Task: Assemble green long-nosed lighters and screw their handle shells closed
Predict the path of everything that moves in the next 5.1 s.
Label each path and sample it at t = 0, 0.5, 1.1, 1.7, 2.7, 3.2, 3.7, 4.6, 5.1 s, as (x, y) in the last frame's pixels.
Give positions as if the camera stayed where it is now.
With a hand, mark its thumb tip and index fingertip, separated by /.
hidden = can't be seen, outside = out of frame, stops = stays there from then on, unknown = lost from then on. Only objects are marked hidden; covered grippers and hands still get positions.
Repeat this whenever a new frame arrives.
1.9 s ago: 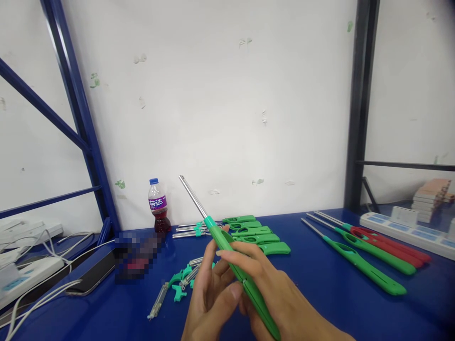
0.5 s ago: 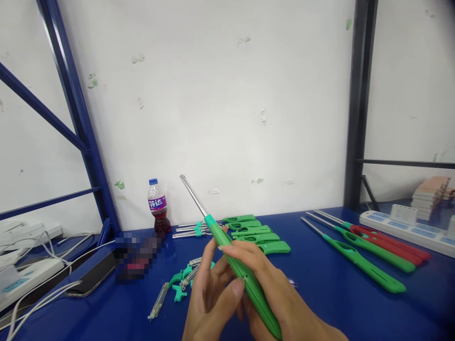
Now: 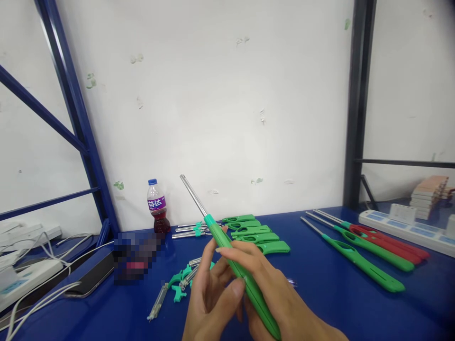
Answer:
left hand: (235, 275)/(211, 234) (235, 275)/(209, 233) (239, 273)/(213, 233) (240, 272)/(221, 234) (235, 267)/(221, 235) (233, 261)/(214, 233) (214, 245)/(213, 242) (214, 252)/(214, 251) (231, 256)/(224, 252)
right hand: (253, 306)/(218, 250) (253, 303)/(218, 251) (251, 305)/(215, 255) (246, 299)/(214, 282) (247, 300)/(207, 265) (236, 302)/(219, 243) (249, 253)/(243, 250) (248, 258)/(239, 259) (250, 258)/(240, 261)

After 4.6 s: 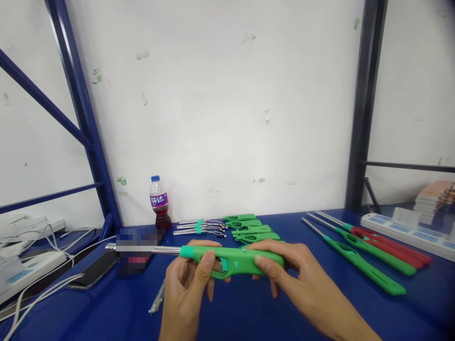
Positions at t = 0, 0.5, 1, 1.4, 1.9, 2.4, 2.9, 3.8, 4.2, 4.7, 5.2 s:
green long-nosed lighter: hidden hidden hidden hidden (309, 226) (318, 238) (331, 254) stops
green handle shell cover half: (273, 246) (273, 246) (273, 246) (273, 246) (273, 246) (273, 246) (273, 246) (274, 257) (270, 257) (261, 293) (285, 255)
green handle shell base half: hidden hidden hidden hidden hidden hidden hidden (272, 261) (269, 261) (260, 311) (261, 307)
left hand: (217, 248)/(217, 248) (234, 253)/(226, 250) (253, 271)/(243, 266) (249, 269)/(242, 257) (229, 253)/(235, 255) (236, 266)/(245, 270) (230, 272)/(239, 278) (218, 265)/(226, 273) (208, 261)/(214, 265) (201, 257)/(207, 262) (199, 239)/(196, 231)
right hand: (251, 256)/(241, 256) (253, 256)/(243, 259) (242, 284)/(263, 300) (244, 276)/(260, 294) (313, 228)/(317, 237) unknown

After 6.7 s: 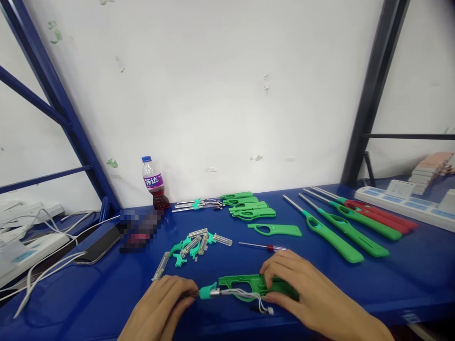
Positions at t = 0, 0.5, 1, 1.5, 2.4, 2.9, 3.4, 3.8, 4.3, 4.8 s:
right hand: (264, 297)/(271, 294) (266, 300)/(266, 292) (264, 304)/(257, 280) (262, 301)/(264, 295) stops

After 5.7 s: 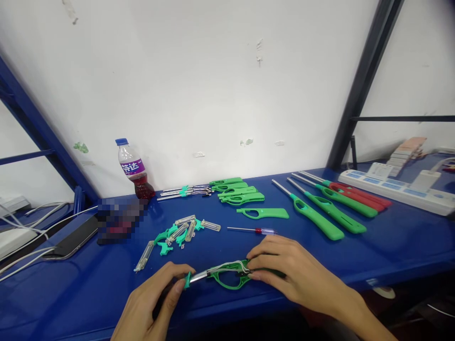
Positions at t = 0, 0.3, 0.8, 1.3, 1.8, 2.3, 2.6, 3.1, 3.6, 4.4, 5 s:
left hand: (185, 281)/(192, 270) (196, 285)/(198, 269) (204, 281)/(210, 265) (207, 277)/(206, 278) (207, 280)/(208, 275) (207, 279)/(206, 278) (207, 278)/(205, 273) (206, 279)/(205, 276) stops

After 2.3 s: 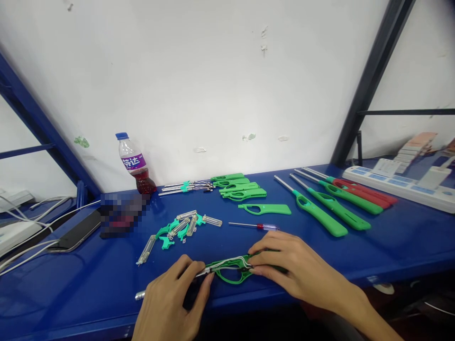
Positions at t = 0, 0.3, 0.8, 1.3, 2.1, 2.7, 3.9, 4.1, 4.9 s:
left hand: (208, 273)/(208, 272) (209, 273)/(207, 267) (208, 273)/(206, 270) (207, 273)/(206, 272) (207, 272)/(207, 266) (205, 273)/(206, 269) (211, 277)/(215, 264) (211, 277)/(215, 262) (208, 281)/(216, 268)
right hand: (254, 270)/(248, 271) (253, 271)/(248, 271) (253, 271)/(248, 270) (255, 268)/(250, 270) (256, 263)/(253, 264) stops

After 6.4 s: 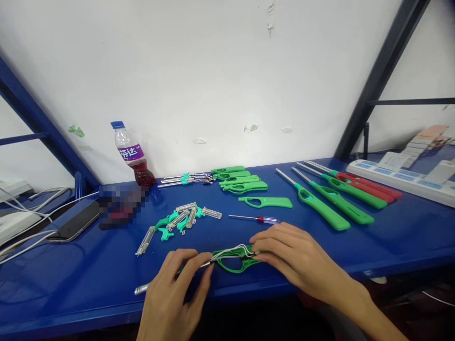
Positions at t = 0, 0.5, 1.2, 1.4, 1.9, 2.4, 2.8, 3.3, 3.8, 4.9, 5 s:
metal nozzle tube with teal collar and wires: (197, 267) (196, 261) stops
left hand: (206, 265)/(212, 255) (202, 260)/(210, 248) (208, 256)/(214, 247) (208, 258)/(217, 249) (206, 259)/(218, 249) (205, 261)/(219, 247) (205, 262)/(220, 248) (205, 262)/(218, 244) (200, 258)/(209, 243) (185, 216)/(183, 214) (192, 218)/(191, 208)

